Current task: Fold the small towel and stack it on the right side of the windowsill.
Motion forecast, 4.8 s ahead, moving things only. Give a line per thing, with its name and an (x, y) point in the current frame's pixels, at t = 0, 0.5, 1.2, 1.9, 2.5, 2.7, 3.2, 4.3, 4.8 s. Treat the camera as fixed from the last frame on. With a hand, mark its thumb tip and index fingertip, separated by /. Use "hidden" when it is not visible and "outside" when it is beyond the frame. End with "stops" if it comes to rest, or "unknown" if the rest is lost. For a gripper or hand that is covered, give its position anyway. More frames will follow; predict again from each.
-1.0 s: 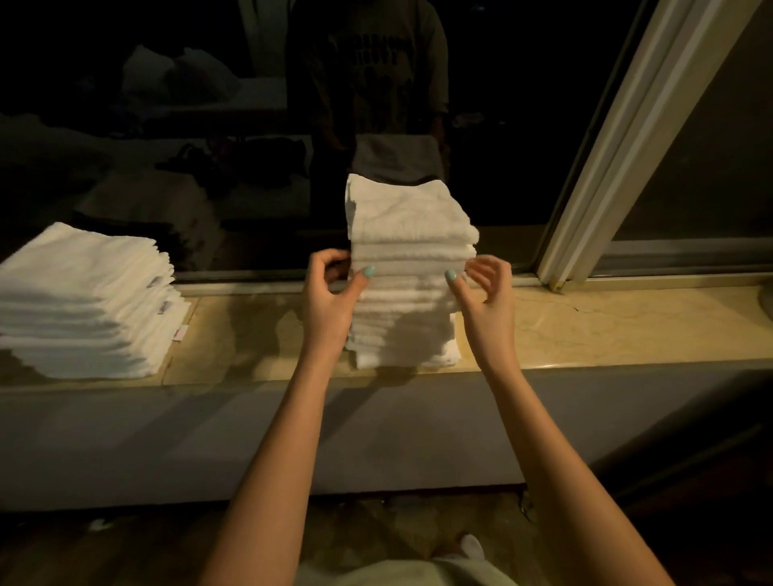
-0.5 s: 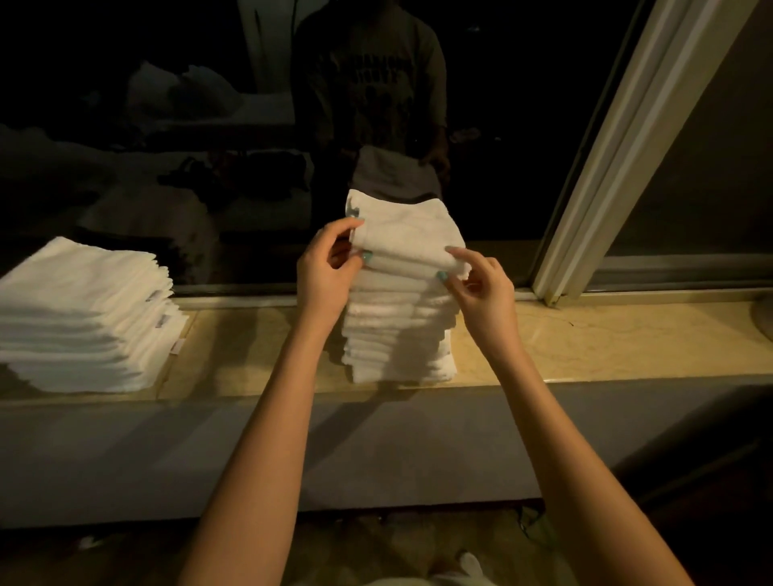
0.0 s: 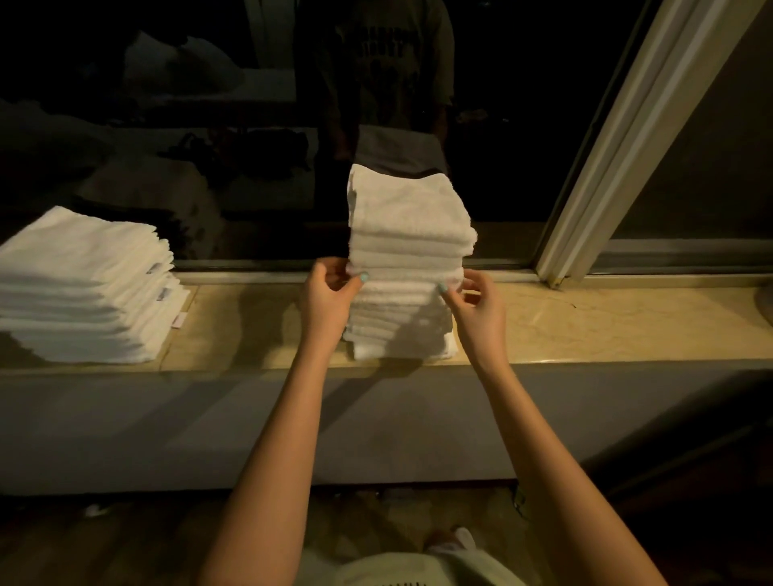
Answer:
left hand: (363, 276)/(349, 265) (355, 284)/(354, 274) (359, 308)/(344, 298) (358, 297)/(351, 290) (356, 294)/(351, 291) (370, 308)/(356, 297) (366, 327)/(356, 318) (372, 348)/(353, 337) (371, 352)/(355, 334)
right hand: (444, 281)/(455, 273) (459, 268)/(461, 278) (432, 307)/(445, 301) (431, 321)/(440, 307) (450, 308)/(456, 304) (445, 312)/(455, 303) (442, 327)/(448, 318) (435, 339)/(447, 337) (437, 343)/(444, 340)

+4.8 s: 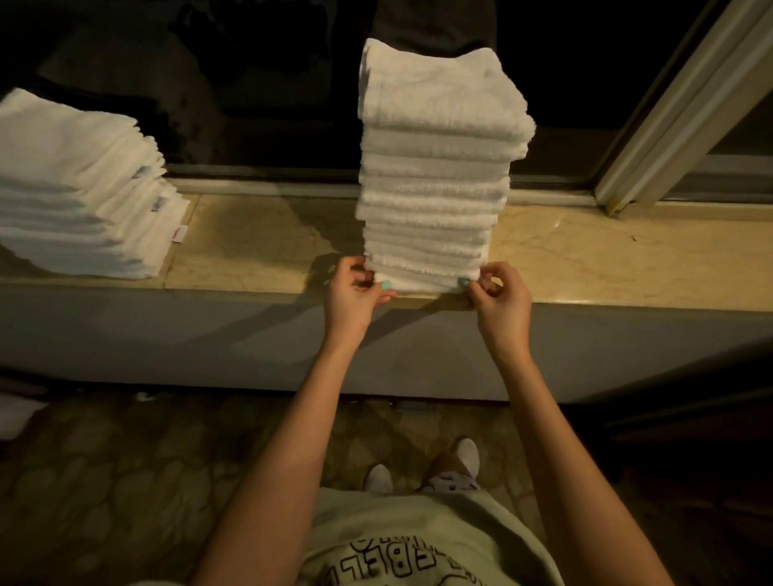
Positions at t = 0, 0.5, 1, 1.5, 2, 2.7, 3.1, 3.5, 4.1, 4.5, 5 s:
left hand: (388, 282)/(371, 260) (372, 281)/(369, 261) (391, 271)/(377, 260) (391, 238)/(373, 222) (389, 229)/(372, 210) (373, 170)/(342, 130) (396, 109)/(388, 74) (391, 157)/(368, 145) (391, 155)/(387, 154) (406, 151)/(386, 94) (413, 162)/(391, 107)
right hand: (465, 276)/(472, 273) (481, 267)/(484, 270) (474, 267)/(480, 261) (476, 246)/(488, 235) (492, 240)/(494, 238) (519, 162)/(548, 133) (524, 109)/(523, 90) (481, 161)/(519, 110) (510, 162)/(521, 157) (482, 176)/(526, 102) (502, 169)/(508, 119)

